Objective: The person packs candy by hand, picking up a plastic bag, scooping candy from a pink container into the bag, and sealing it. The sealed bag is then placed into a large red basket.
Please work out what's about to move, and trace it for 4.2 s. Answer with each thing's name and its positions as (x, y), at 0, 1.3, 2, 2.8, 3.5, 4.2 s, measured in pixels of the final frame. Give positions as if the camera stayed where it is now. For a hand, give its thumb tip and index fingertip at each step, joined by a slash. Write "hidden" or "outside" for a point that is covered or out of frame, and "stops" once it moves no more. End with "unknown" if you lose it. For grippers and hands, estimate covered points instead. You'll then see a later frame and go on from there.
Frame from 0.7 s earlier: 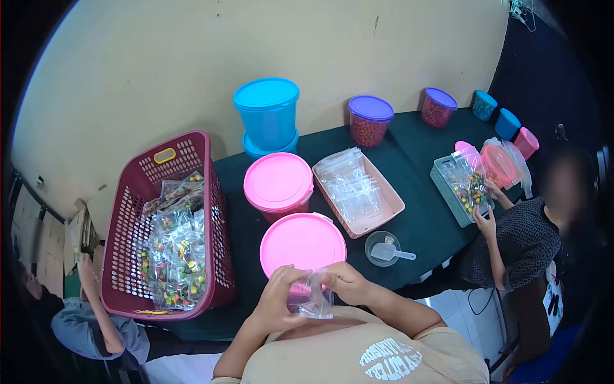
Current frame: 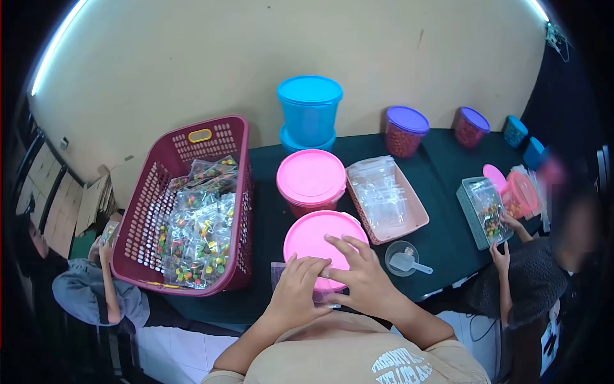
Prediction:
small clear plastic bag: (280, 276) (278, 288) (280, 270) (294, 276) (294, 274) (287, 270)
round pink lid: (325, 248) (312, 173) stops
translucent plastic scoop: (407, 263) (407, 263) (412, 266) (336, 249) (333, 280) (349, 270)
left hand: (330, 302)/(330, 262) (289, 298)/(275, 268) (291, 271)/(281, 255) (309, 283)/(298, 258) (310, 283)/(299, 255) (296, 280)/(284, 247)
right hand: (328, 298)/(322, 278) (326, 200)/(327, 194) (411, 270)/(421, 261) (342, 248)/(338, 242) (346, 273)/(342, 270) (365, 244)/(357, 244)

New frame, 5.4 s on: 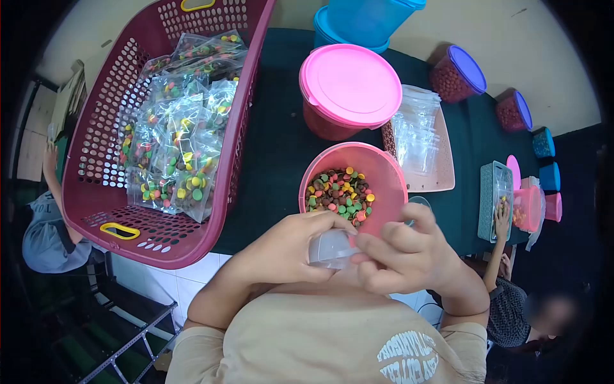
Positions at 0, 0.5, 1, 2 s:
small clear plastic bag: (329, 250) (292, 216) (293, 212) (298, 212)
translucent plastic scoop: (342, 246) (364, 182) (334, 230) (328, 222)
left hand: (335, 269)/(351, 233) (307, 233)/(304, 197) (308, 228)/(302, 191) (313, 230)/(304, 188)
right hand: (366, 257)/(373, 269) (372, 192)/(370, 179) (355, 241)/(351, 234) (353, 232)/(344, 227)

